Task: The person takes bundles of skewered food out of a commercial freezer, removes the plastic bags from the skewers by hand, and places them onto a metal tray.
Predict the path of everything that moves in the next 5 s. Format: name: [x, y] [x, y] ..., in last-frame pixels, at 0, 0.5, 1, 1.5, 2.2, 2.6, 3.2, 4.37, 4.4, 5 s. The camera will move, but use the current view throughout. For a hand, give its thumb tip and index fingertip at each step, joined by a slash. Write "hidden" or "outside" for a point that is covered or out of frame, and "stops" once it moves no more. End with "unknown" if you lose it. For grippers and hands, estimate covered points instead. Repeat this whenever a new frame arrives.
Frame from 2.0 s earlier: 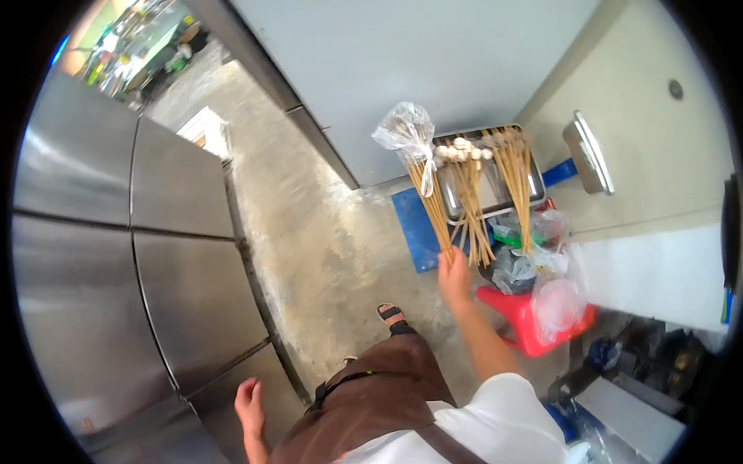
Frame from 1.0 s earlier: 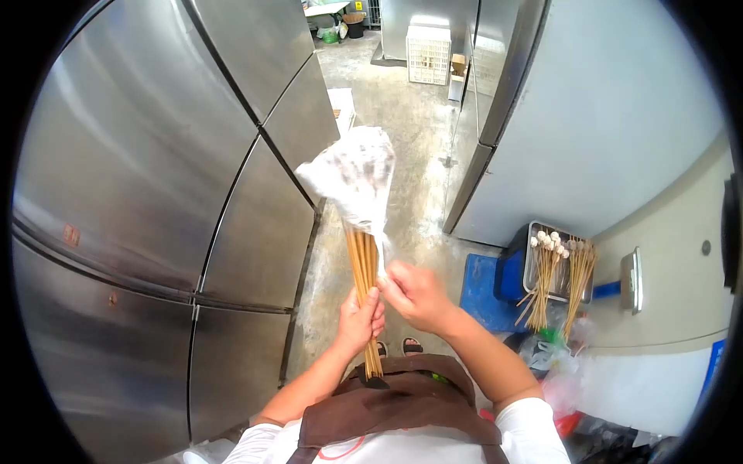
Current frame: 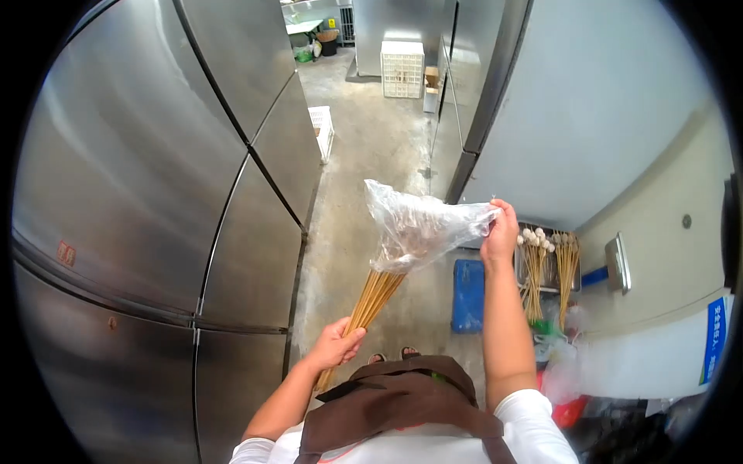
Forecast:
bundle of brown meat skewers: [382, 284] [407, 324] [470, 329] [543, 248] [537, 269] [538, 267] [553, 264] hidden hidden hidden
thin clear plastic bag: [418, 225] [439, 272] [562, 324] [567, 381] [567, 381] [567, 381] [567, 381] hidden hidden hidden
stainless steel freezer door: [122, 168] [122, 168] [122, 168] [122, 168] [122, 168] [122, 168] [122, 168] [122, 168] [122, 168] [125, 143]
left hand: [363, 328]/[365, 330] [379, 355]/[382, 362] [424, 366]/[419, 365] [540, 285]/[536, 289] [481, 313]/[475, 322] [495, 321]/[489, 331] [486, 333]/[478, 339] [145, 331]/[134, 316] stops
right hand: [494, 208]/[492, 199] [481, 257]/[479, 260] [601, 330]/[599, 327] [548, 331]/[543, 319] [535, 312]/[539, 306] [534, 315]/[540, 310] [549, 306]/[551, 307] [287, 294]/[276, 285] [263, 303]/[251, 295] [174, 322]/[168, 314]

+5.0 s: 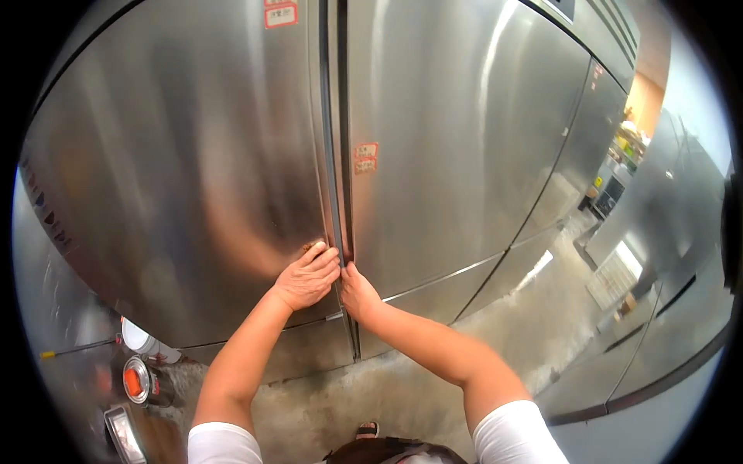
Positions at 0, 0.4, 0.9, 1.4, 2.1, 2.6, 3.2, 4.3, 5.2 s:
stainless steel freezer door: [464, 145] [475, 143] [470, 132] [495, 161] [608, 197] stops
bundle of pale meat skewers: hidden hidden hidden hidden [444, 73] [403, 63] [447, 60] [478, 157] [476, 173]
thin clear plastic bag: hidden hidden hidden hidden [431, 39] [388, 31] [431, 32] [487, 109] [498, 124]
left hand: [328, 281]/[335, 266] [330, 279]/[336, 265] [384, 229]/[344, 218] [502, 367]/[486, 352] [489, 383]/[494, 374] [427, 321]/[428, 314] [443, 296]/[444, 290] [456, 197]/[470, 206] [481, 224]/[468, 216]
right hand: [349, 301]/[350, 287] [352, 299]/[353, 289] [350, 289]/[346, 274] [416, 424]/[417, 414] [501, 268]/[499, 261] [414, 87]/[419, 82] [471, 93]/[466, 103] [476, 223]/[480, 227] [479, 179]/[484, 175]

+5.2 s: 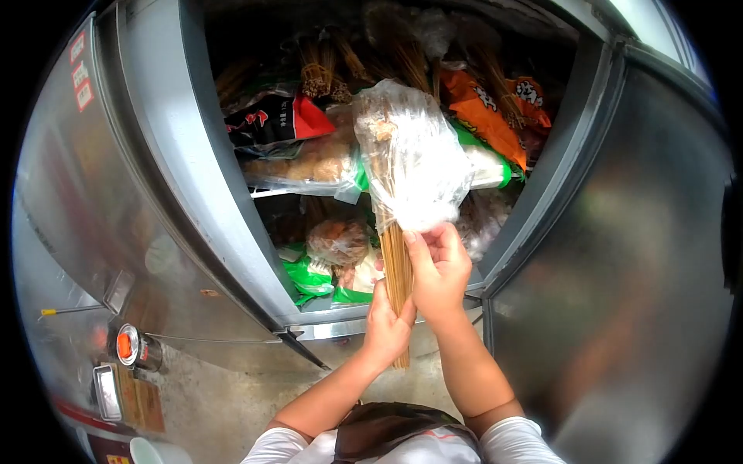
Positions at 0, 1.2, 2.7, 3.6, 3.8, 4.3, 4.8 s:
stainless steel freezer door: [627, 267] [627, 267] [627, 267] [593, 342] [595, 357] [593, 383] [595, 395]
bundle of pale meat skewers: [395, 232] [398, 239] [373, 357] outside outside hidden hidden
thin clear plastic bag: [412, 157] [423, 172] [471, 309] outside outside hidden hidden
left hand: [415, 296]/[400, 279] [402, 310]/[393, 303] [351, 408]/[343, 402] outside/[547, 450] outside outside unknown
right hand: [407, 238]/[416, 232] [458, 231]/[466, 224] [524, 287]/[524, 287] outside unknown

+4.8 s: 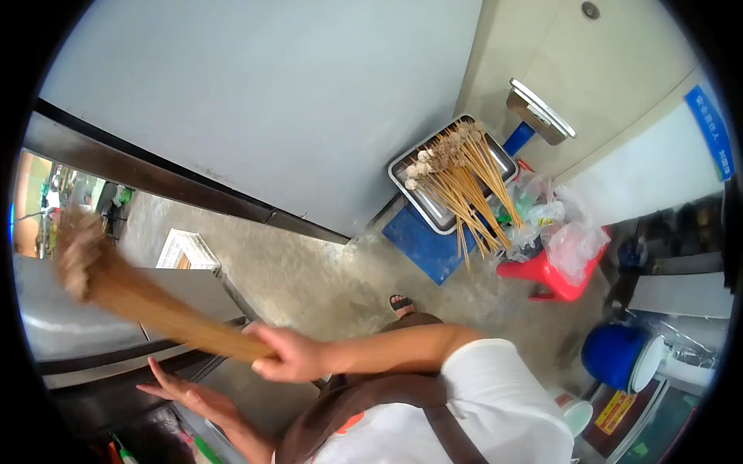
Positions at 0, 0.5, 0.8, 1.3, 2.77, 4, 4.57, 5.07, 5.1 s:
stainless steel freezer door: [128, 369] [144, 362] [140, 362] [146, 365] [63, 380] hidden hidden hidden hidden
bundle of pale meat skewers: [163, 311] [434, 206] [436, 200] [430, 199] hidden hidden hidden hidden hidden
left hand: [178, 401]/[149, 366] [177, 364]/[152, 344] [175, 363]/[153, 343] [172, 359]/[153, 345] [188, 363]/[162, 352] outside outside outside outside
right hand: [264, 365]/[251, 340] [457, 249]/[465, 243] [460, 231]/[474, 228] [454, 231]/[468, 226] [357, 289]/[358, 276] unknown

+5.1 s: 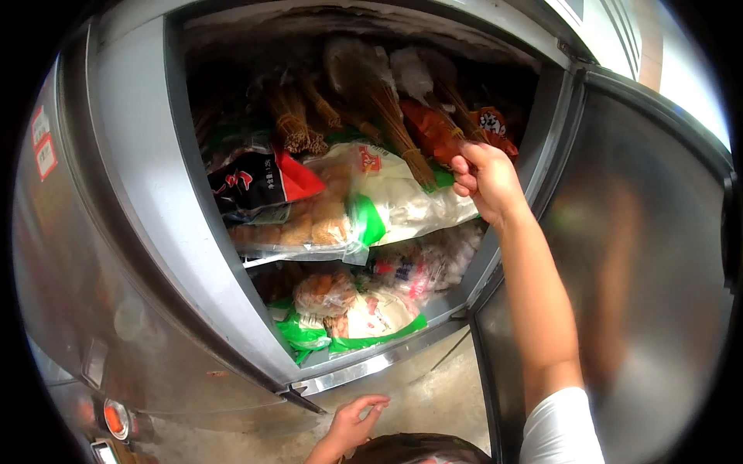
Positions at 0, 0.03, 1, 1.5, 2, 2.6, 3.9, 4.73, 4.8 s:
stainless steel freezer door: [639, 273] [639, 273] [639, 273] [640, 301] [628, 350] [633, 417] [634, 394] stops
bundle of white cube skewers: [441, 116] [444, 117] [497, 212] [508, 264] outside outside hidden hidden hidden
translucent white plastic bag: [412, 75] [416, 78] [506, 154] [521, 208] outside hidden hidden hidden hidden
left hand: [381, 406]/[385, 400] [382, 406]/[386, 400] [447, 418]/[471, 398] [548, 454]/[593, 407] [607, 430]/[624, 395] unknown
right hand: [460, 145]/[461, 157] [467, 147]/[468, 159] [475, 325]/[468, 327] [486, 349]/[492, 340] outside unknown

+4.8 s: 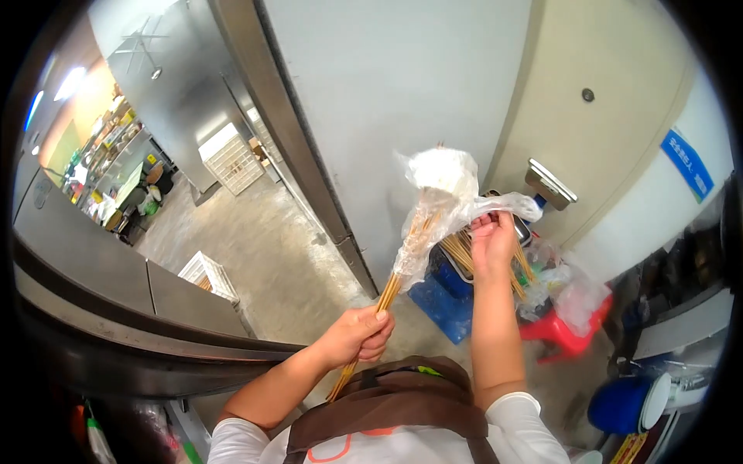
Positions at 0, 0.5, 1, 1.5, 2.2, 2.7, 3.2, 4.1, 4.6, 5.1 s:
stainless steel freezer door: [128, 342] [128, 342] [128, 342] [128, 342] [128, 342] [128, 342] [128, 342] [115, 315] [98, 262] [65, 312]
bundle of white cube skewers: [406, 261] [470, 285] [487, 280] [512, 327] [441, 239] [452, 224] [484, 224] [448, 253] hidden hidden
translucent white plastic bag: [441, 203] [486, 246] [494, 256] [561, 258] [593, 296] [593, 296] [593, 296] hidden hidden hidden
left hand: [383, 310]/[381, 335] [397, 325]/[384, 333] [396, 323]/[385, 322] [405, 354]/[390, 351] [387, 309]/[387, 308] [409, 303]/[410, 297] [392, 386]/[383, 380] [383, 300]/[379, 290] outside outside
right hand: [501, 205]/[498, 204] [506, 219]/[497, 211] [513, 266]/[511, 240] [599, 237]/[596, 231] [395, 341]/[383, 316] [403, 310]/[389, 312] [481, 272]/[483, 271] [374, 358]/[367, 354] [223, 364]/[218, 356] unknown

